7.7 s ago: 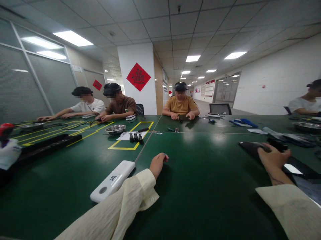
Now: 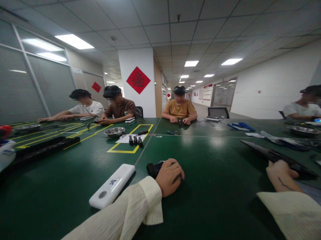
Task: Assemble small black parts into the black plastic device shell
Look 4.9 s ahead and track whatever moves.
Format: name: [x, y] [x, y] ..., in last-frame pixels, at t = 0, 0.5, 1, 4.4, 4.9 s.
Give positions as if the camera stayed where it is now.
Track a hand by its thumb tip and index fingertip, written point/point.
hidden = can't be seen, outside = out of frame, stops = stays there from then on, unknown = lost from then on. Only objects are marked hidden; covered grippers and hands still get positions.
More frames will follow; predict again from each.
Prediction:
left hand: [178, 179]/[183, 179] [178, 181]/[185, 180] [177, 171]/[182, 169] [177, 169]/[177, 159] [178, 169]/[177, 160]

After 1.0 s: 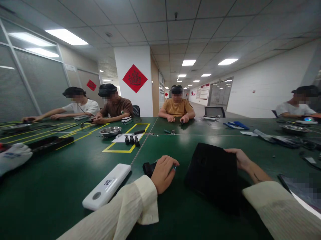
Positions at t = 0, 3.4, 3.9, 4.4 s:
left hand: [173, 170]/[179, 168] [173, 169]/[173, 158] stops

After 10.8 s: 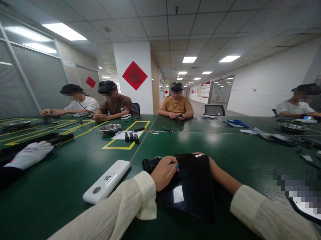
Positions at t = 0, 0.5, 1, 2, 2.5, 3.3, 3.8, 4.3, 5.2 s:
glossy black plastic shell: [190, 185] [189, 185] [189, 185] [188, 185] [189, 186] [190, 186] [190, 187] [183, 182] [186, 184]
small black plastic part: [152, 164] [152, 164] [154, 164] [162, 154] hidden hidden hidden hidden [174, 169]
left hand: [176, 167]/[179, 174] [177, 167]/[179, 175] [169, 160]/[169, 160] [165, 154]/[162, 149] [178, 178]/[178, 173] [178, 176]/[179, 174] [178, 175]/[179, 174] [174, 169]/[174, 168] [178, 181]/[180, 185]

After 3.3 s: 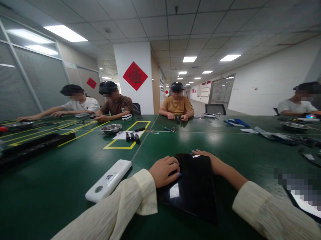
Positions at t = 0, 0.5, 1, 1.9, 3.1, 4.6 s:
glossy black plastic shell: [191, 185] [191, 186] [184, 181] [187, 183] stops
small black plastic part: hidden hidden hidden [175, 169] [177, 169] [186, 165]
left hand: [179, 175]/[180, 173] [179, 174]/[179, 173] [175, 169]/[175, 167] [179, 180]/[181, 184] [188, 199]/[200, 217] [176, 165]/[176, 153]
right hand: [198, 167]/[191, 157] [202, 159]/[196, 153] [202, 158]/[197, 153] [189, 159]/[181, 155] [181, 173]/[174, 162] [190, 163]/[184, 151]

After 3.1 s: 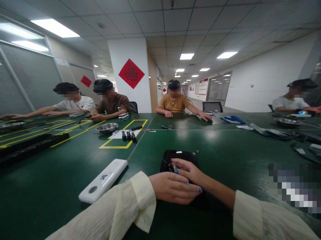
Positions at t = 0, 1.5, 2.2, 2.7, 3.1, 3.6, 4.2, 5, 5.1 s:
glossy black plastic shell: [181, 180] [180, 182] [180, 182] [180, 181] [180, 179] [182, 179] [176, 164] [168, 157] [167, 157]
small black plastic part: [172, 167] [181, 163] [192, 156] [191, 162] [194, 156] [205, 144] stops
left hand: [183, 196]/[195, 213] [172, 163]/[172, 151] [170, 162]/[171, 154] [166, 158]/[165, 152] [169, 160]/[169, 152] [177, 212]/[189, 183] [162, 177]/[175, 168] [163, 188]/[177, 174] [164, 187]/[176, 173]
right hand: [176, 171]/[169, 160] [185, 161]/[180, 149] [192, 152]/[183, 148] [190, 150]/[186, 154] [192, 146]/[193, 148] [206, 139]/[211, 139] [208, 141]/[214, 140] unknown

